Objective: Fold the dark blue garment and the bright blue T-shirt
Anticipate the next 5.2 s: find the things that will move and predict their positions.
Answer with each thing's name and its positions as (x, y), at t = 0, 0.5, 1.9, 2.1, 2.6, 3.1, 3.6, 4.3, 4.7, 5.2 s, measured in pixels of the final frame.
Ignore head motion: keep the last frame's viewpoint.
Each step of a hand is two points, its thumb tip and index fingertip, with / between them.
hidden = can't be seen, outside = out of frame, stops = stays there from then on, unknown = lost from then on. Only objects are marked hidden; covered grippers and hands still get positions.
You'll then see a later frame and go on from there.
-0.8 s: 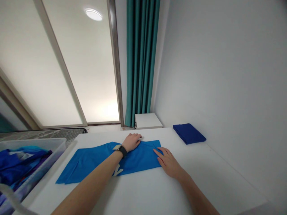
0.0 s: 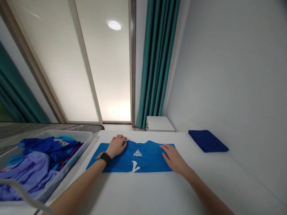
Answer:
left hand: (126, 142)/(127, 140) (121, 143)/(122, 143) (119, 143)/(122, 141) (117, 143)/(120, 142) (119, 144)/(121, 140) (119, 145)/(122, 142) (116, 147)/(118, 149) (119, 142)/(117, 146) (117, 142)/(114, 147) (115, 143)/(113, 146)
right hand: (163, 153)/(159, 146) (158, 144)/(158, 145) (159, 143)/(156, 142) (159, 144)/(156, 142) (158, 145)/(154, 142) (157, 147)/(154, 145) (160, 149)/(158, 150) (157, 144)/(159, 148) (160, 144)/(161, 148) (160, 145)/(161, 147)

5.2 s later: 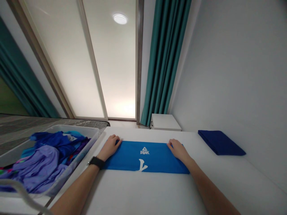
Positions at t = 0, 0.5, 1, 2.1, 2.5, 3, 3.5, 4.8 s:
left hand: (122, 140)/(119, 143) (118, 140)/(118, 141) (118, 140)/(116, 143) (116, 140)/(114, 144) (117, 140)/(114, 144) (112, 138)/(113, 140) (115, 142)/(113, 143) (115, 142)/(114, 143)

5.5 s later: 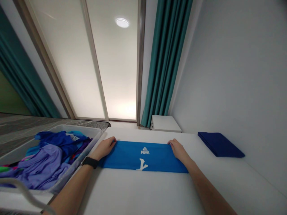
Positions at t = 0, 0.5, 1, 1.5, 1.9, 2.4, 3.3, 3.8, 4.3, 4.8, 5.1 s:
left hand: (115, 142)/(116, 143) (114, 143)/(114, 144) (140, 152)/(142, 142) (136, 156)/(135, 144) (125, 154)/(124, 144) (125, 154)/(124, 143) (120, 149)/(120, 141) (148, 164)/(153, 151) (151, 165)/(152, 152) (138, 172)/(148, 158) unknown
right hand: (171, 144)/(167, 145) (161, 146)/(160, 141) (151, 154)/(153, 145) (151, 155)/(152, 145) (151, 154)/(153, 144) (165, 153)/(167, 145) (165, 152)/(167, 144) (158, 154)/(162, 145) (157, 154)/(158, 144) (157, 152)/(157, 142) (157, 149)/(156, 140)

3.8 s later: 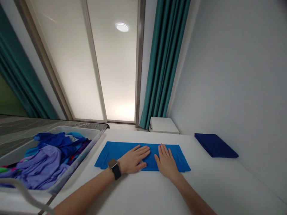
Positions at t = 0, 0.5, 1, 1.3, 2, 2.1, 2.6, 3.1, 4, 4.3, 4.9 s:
bright blue T-shirt: (145, 156) (145, 158) (145, 159) (147, 159) (149, 161) (149, 161) (151, 160) (150, 159) (150, 160) (151, 161) (151, 163)
left hand: (145, 165)/(151, 151) (148, 165)/(150, 153) (136, 172)/(145, 159) unknown
right hand: (155, 155)/(159, 146) (155, 154)/(156, 145) (155, 153)/(155, 143) (155, 150)/(154, 141) (153, 145)/(154, 138) (152, 145)/(155, 139) (147, 143)/(150, 136) (144, 146)/(147, 139) (141, 167)/(142, 155) (141, 191)/(139, 178) (143, 198)/(142, 200)

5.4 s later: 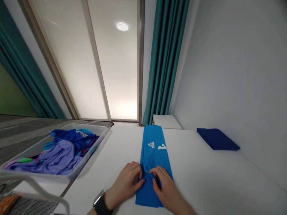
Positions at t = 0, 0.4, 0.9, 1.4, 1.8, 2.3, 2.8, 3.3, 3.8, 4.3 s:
left hand: (143, 179)/(141, 179) (146, 176)/(146, 174) (142, 177)/(146, 176) (142, 162)/(143, 159) (146, 162)/(146, 156) (142, 166)/(145, 162) (147, 166)/(151, 153) (141, 155)/(145, 148) (141, 155)/(145, 149) (143, 158)/(146, 148)
right hand: (154, 179)/(149, 175) (156, 176)/(151, 168) (156, 183)/(149, 181) (154, 185)/(148, 183) (153, 186)/(146, 187) (148, 192)/(143, 191) (152, 186)/(144, 177) (152, 184)/(144, 177) (142, 181)/(140, 161) (148, 169)/(147, 154)

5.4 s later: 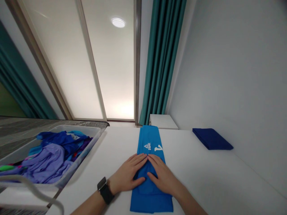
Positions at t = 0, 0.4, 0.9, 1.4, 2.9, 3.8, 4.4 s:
bright blue T-shirt: (150, 156) (150, 156) (150, 156) (152, 158) (153, 157) (153, 152) (152, 150)
left hand: (144, 180)/(150, 160) (146, 182)/(150, 161) (146, 178)/(149, 159) (147, 185)/(151, 176) (150, 187)/(150, 188) (139, 160)/(144, 151) (144, 166)/(146, 163)

